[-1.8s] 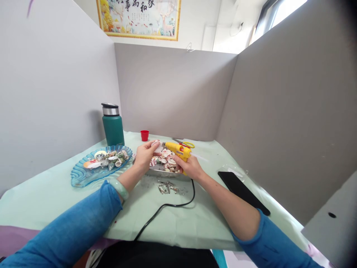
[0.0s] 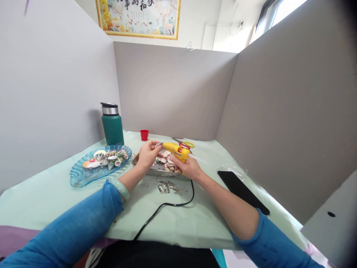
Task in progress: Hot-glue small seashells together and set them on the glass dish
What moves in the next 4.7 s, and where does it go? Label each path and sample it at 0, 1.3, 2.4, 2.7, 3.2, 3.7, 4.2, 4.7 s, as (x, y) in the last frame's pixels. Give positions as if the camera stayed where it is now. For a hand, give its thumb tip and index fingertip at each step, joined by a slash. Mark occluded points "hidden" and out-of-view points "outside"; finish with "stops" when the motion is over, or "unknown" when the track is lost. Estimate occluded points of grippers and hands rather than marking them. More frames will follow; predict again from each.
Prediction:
yellow hot glue gun: (178, 152) (185, 146) (186, 146) (186, 147) (186, 146) (189, 145) stops
small white and pink seashell piece: (159, 147) (168, 152) (170, 154) (170, 154) (170, 154) (168, 152) (167, 153) (167, 154)
left hand: (164, 145)/(160, 144) (172, 149)/(169, 148) stops
right hand: (171, 157)/(176, 166) (175, 153)/(177, 156) (177, 153)/(178, 159) (176, 153)/(178, 158) (176, 153)/(178, 159) (180, 148)/(179, 151) stops

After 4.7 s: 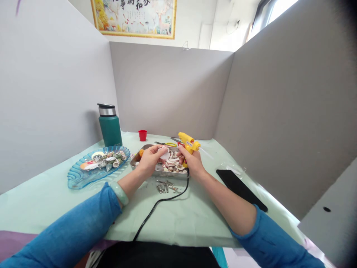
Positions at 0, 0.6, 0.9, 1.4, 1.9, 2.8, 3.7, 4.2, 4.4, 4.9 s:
left hand: (168, 149)/(168, 150) (165, 147)/(165, 148) (165, 147)/(165, 148) (167, 148)/(167, 149) (168, 149)/(169, 150) (168, 149)/(169, 151) (169, 153)/(172, 151) (170, 156)/(174, 154) (170, 157)/(175, 156) (169, 150)/(169, 150)
right hand: (180, 146)/(180, 150) (176, 150)/(177, 152) stops

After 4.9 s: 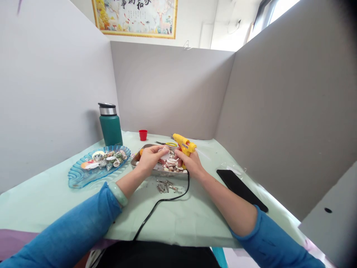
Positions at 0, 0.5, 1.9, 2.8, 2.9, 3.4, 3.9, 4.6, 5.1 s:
small white and pink seashell piece: (166, 154) (166, 153) (168, 154) (170, 157) (170, 157) (170, 157) (170, 157) (171, 160) (171, 160)
left hand: (170, 150)/(169, 150) (171, 153)/(168, 148) (172, 154)/(168, 149) (171, 152)/(168, 153) (171, 152)/(168, 153) (170, 150)/(168, 152) (171, 152)/(168, 153) (173, 155)/(170, 156) (173, 156)/(170, 157)

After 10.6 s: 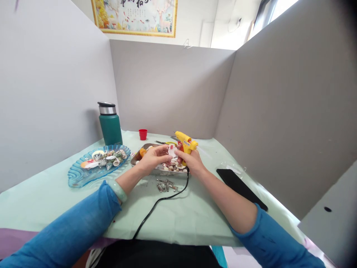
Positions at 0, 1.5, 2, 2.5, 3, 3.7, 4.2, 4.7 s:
small white and pink seashell piece: (172, 150) (169, 152) (169, 155) (170, 155) (131, 137) (91, 163) (100, 160) (91, 161)
left hand: (173, 157)/(175, 150) (175, 160)/(169, 151) (172, 162)/(168, 151) (173, 161)/(169, 152) (135, 141)/(132, 141) (96, 160)/(90, 165) (102, 166)/(106, 158) (93, 159)/(93, 151)

